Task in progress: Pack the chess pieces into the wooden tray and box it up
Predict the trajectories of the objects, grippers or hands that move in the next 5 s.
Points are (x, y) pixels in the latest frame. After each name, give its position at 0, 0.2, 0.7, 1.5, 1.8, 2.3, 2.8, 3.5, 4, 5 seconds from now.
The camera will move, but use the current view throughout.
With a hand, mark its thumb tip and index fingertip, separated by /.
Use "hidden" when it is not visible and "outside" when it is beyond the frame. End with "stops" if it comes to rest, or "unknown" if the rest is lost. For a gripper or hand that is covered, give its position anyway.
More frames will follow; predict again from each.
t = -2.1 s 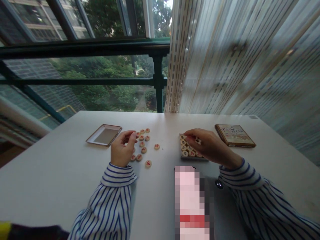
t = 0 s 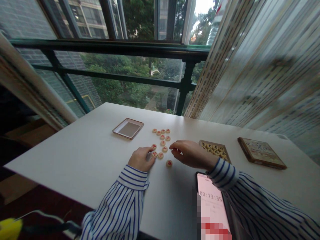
round wooden chess piece with red character: (154, 155) (154, 155) (154, 154) (162, 149) (170, 147) (187, 143) (205, 133) (209, 135) stops
left hand: (155, 156)/(154, 150) (155, 156)/(155, 151) (154, 154)/(154, 150) (161, 152)/(160, 145) (168, 150)/(168, 143) (184, 145)/(184, 137) (201, 136)/(201, 127) (208, 138)/(209, 131) (210, 141)/(211, 135) (211, 135)/(207, 135)
right hand: (174, 151)/(169, 151) (174, 152)/(170, 152) (176, 152)/(171, 152) (188, 150)/(183, 148) (197, 147)/(191, 144) (210, 145)/(203, 141) (222, 138)/(215, 135) (214, 137)/(212, 138) (214, 139)/(211, 138) (212, 139)/(207, 136)

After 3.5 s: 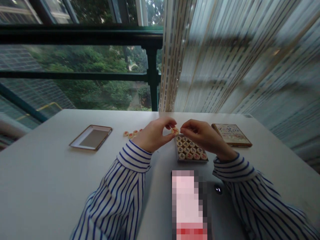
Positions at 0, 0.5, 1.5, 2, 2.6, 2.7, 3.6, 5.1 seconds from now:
round wooden chess piece with red character: (174, 131) (177, 133) (177, 132) (178, 132) (179, 135) (179, 135) (183, 143) hidden
left hand: (176, 134)/(177, 125) (179, 136)/(180, 129) (179, 129)/(177, 130) (178, 129)/(178, 130) (179, 133)/(179, 134) (179, 133)/(179, 134) (174, 138)/(173, 136) (174, 140)/(173, 137)
right hand: (182, 131)/(181, 132) (181, 133)/(180, 132) (181, 134)/(177, 130) (180, 136)/(178, 130) (181, 138)/(178, 134) (181, 138)/(178, 133) (183, 144)/(182, 142) (184, 155)/(185, 156)

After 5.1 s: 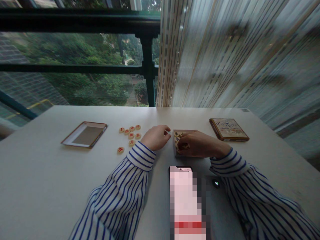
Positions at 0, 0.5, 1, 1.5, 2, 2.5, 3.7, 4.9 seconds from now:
right hand: (181, 150)/(183, 151) (182, 151)/(184, 151) (182, 152)/(183, 153) (182, 151)/(184, 153) (182, 152)/(183, 152) (187, 134)/(187, 135) (188, 127)/(185, 127) (182, 132)/(177, 129)

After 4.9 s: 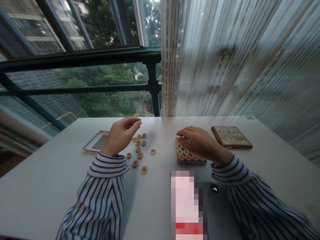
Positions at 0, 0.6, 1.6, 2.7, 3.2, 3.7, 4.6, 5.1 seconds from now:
round wooden chess piece with red character: (144, 143) (144, 143) (144, 143) (146, 143) (146, 142) (147, 139) (161, 131) (169, 132)
left hand: (141, 123)/(142, 121) (133, 135)/(134, 133) (131, 137)/(133, 135) (132, 139)/(135, 137) (132, 139)/(135, 137) (132, 139)/(134, 137) (133, 139)/(136, 137) (142, 135)/(144, 133)
right hand: (182, 139)/(178, 137) (180, 139)/(176, 136) (151, 142)/(151, 138) (146, 146)/(146, 142) (146, 144)/(146, 143) (147, 140)/(148, 138) (162, 134)/(161, 130) (170, 136)/(168, 130)

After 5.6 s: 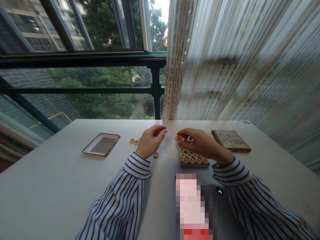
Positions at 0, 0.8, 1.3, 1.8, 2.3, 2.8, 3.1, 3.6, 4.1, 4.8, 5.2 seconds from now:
round wooden chess piece with red character: (178, 139) (184, 140) (185, 141) (184, 142) (184, 142) (184, 142) (186, 142) (184, 142) (184, 143) (186, 147) (185, 150)
left hand: (166, 131)/(166, 129) (181, 137)/(181, 135) (184, 142)/(187, 143) (183, 142)/(186, 142) (183, 142)/(185, 143) (186, 145)/(185, 144) (185, 143)/(183, 144) (183, 142)/(185, 143) (183, 142)/(183, 143) (178, 143)/(177, 144) (177, 144)/(176, 145)
right hand: (180, 143)/(176, 136) (186, 145)/(183, 139) (185, 145)/(183, 140) (185, 146)/(182, 141) (186, 145)/(183, 141) (186, 146)/(183, 142) (186, 146)/(183, 142) (186, 146)/(183, 141) (185, 146)/(183, 142) (186, 149)/(186, 148) (186, 153)/(186, 152)

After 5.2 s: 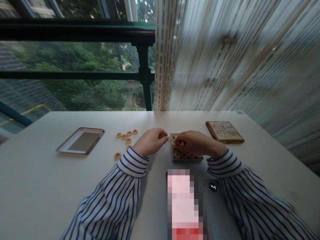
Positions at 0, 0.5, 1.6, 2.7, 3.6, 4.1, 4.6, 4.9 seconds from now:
left hand: (169, 138)/(168, 138) (169, 138)/(168, 139) (169, 138)/(168, 139) (168, 138)/(167, 139) (165, 134)/(164, 134) (161, 129)/(162, 130) (157, 123)/(157, 125) (156, 121)/(155, 122)
right hand: (178, 146)/(178, 145) (178, 148)/(180, 148) (180, 149)/(180, 151) (179, 148)/(178, 152) (186, 140)/(186, 144) (185, 138)/(185, 140) (184, 134)/(183, 136) (183, 132)/(180, 134)

